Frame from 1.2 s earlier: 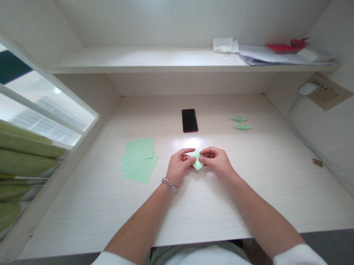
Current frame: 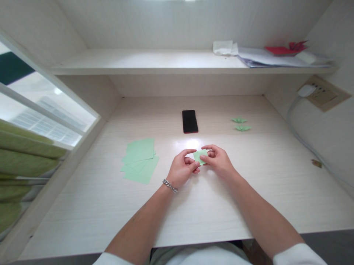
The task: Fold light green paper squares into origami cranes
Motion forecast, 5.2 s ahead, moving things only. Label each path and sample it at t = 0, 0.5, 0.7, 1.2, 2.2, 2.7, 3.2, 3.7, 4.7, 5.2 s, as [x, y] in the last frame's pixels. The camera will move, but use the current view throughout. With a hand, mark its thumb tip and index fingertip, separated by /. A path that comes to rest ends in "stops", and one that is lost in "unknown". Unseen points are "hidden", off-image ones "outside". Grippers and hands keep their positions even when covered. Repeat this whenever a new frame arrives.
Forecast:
left hand: [202, 163]/[197, 152] [197, 159]/[193, 151] [192, 155]/[188, 147] [190, 151]/[189, 147] [199, 159]/[198, 154] [198, 161]/[197, 155] [195, 158]/[194, 150] [197, 158]/[196, 150] [194, 157]/[196, 151] [203, 167]/[198, 150]
right hand: [201, 157]/[202, 149] [202, 155]/[203, 151] [200, 159]/[200, 156] [202, 159]/[197, 155] [200, 157]/[196, 151] [199, 158]/[198, 156] [201, 159]/[196, 158] [201, 155]/[199, 154] [205, 158]/[199, 156] [205, 156]/[203, 147]

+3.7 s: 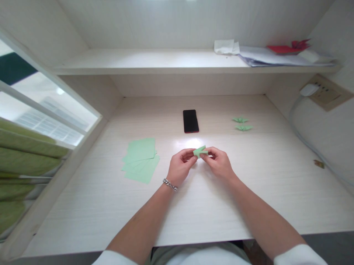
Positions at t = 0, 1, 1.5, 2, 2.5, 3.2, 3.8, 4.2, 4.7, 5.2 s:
partly folded light green origami paper: [200, 152] [197, 157] [202, 156] [198, 158] [194, 158] [193, 160] [194, 160] [198, 159] [198, 158] [195, 160]
left hand: [198, 158]/[197, 150] [195, 156]/[197, 151] [204, 167]/[199, 150] [196, 158]/[199, 152] [193, 157]/[194, 152] [193, 159]/[194, 151] [198, 159]/[198, 153] [198, 160]/[198, 151] [199, 159]/[197, 153] [196, 158]/[196, 150]
right hand: [202, 155]/[200, 154] [206, 158]/[200, 156] [206, 156]/[204, 147] [201, 158]/[199, 156] [198, 160]/[196, 156] [197, 159]/[195, 155] [197, 159]/[196, 154] [200, 156]/[197, 154] [201, 155]/[198, 151] [197, 159]/[195, 153]

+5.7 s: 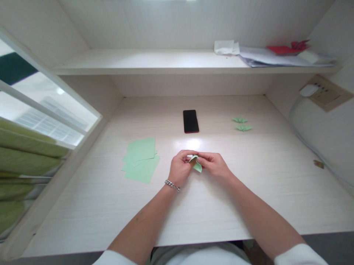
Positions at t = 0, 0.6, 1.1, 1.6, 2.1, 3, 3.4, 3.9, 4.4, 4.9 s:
left hand: [198, 159]/[198, 154] [199, 159]/[197, 155] [199, 159]/[195, 150] [202, 161]/[199, 151] [204, 164]/[197, 150] [204, 163]/[199, 151] [205, 165]/[199, 151] [205, 166]/[200, 150] [205, 166]/[201, 153] [203, 164]/[200, 155]
right hand: [198, 159]/[192, 155] [198, 159]/[192, 156] [201, 156]/[195, 153] [202, 154]/[198, 150] stops

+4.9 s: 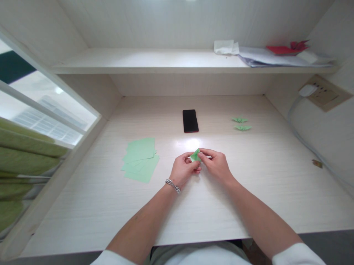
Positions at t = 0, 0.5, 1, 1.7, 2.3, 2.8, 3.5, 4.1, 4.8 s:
partly folded light green origami paper: [196, 156] [198, 157] [198, 156] [200, 155] [200, 158] [199, 157] [198, 160] stops
left hand: [202, 164]/[200, 155] [202, 166]/[201, 157] [203, 164]/[201, 156] [194, 152]/[198, 150] [199, 157]/[199, 152] [199, 156]/[199, 153] [198, 156]/[198, 155] [201, 159]/[198, 158] [200, 157]/[198, 155]

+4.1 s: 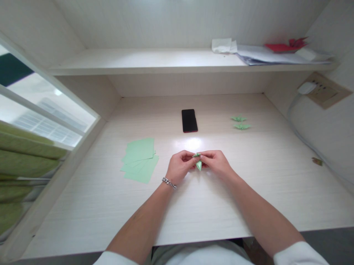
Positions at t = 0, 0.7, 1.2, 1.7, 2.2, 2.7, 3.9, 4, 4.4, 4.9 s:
partly folded light green origami paper: [199, 162] [198, 160] [198, 156] [198, 155] [197, 154] [199, 156] [201, 154] stops
left hand: [200, 159]/[197, 158] [199, 156]/[198, 154] [199, 157]/[196, 151] [200, 158]/[195, 151] [201, 158]/[195, 151] [201, 162]/[196, 152] [205, 165]/[199, 153] [205, 168]/[199, 152] [203, 161]/[199, 153] [206, 168]/[200, 152]
right hand: [198, 157]/[195, 155] [199, 156]/[195, 154] [199, 155]/[197, 150] [200, 155]/[198, 149] [200, 155]/[198, 149] [197, 158]/[196, 150] [201, 154]/[201, 146] stops

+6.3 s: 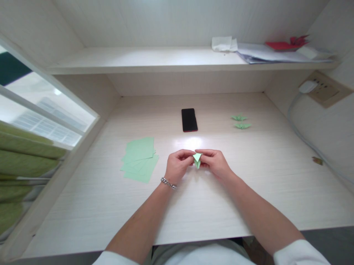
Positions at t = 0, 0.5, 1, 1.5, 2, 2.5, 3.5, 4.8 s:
partly folded light green origami paper: [197, 160] [198, 160] [198, 160] [199, 153] [200, 153] [201, 153] [196, 157] [200, 171]
left hand: [195, 158]/[196, 154] [195, 157]/[197, 154] [197, 157]/[195, 153] [203, 159]/[201, 164] [200, 159]/[203, 164] [203, 161]/[201, 165] [194, 152]/[195, 156] [202, 161]/[200, 163]
right hand: [198, 157]/[195, 151] [200, 155]/[197, 152] [198, 156]/[197, 152] [200, 153]/[200, 149] [202, 152]/[202, 148] [204, 150]/[204, 142] [200, 153]/[196, 159] [198, 158]/[198, 158]

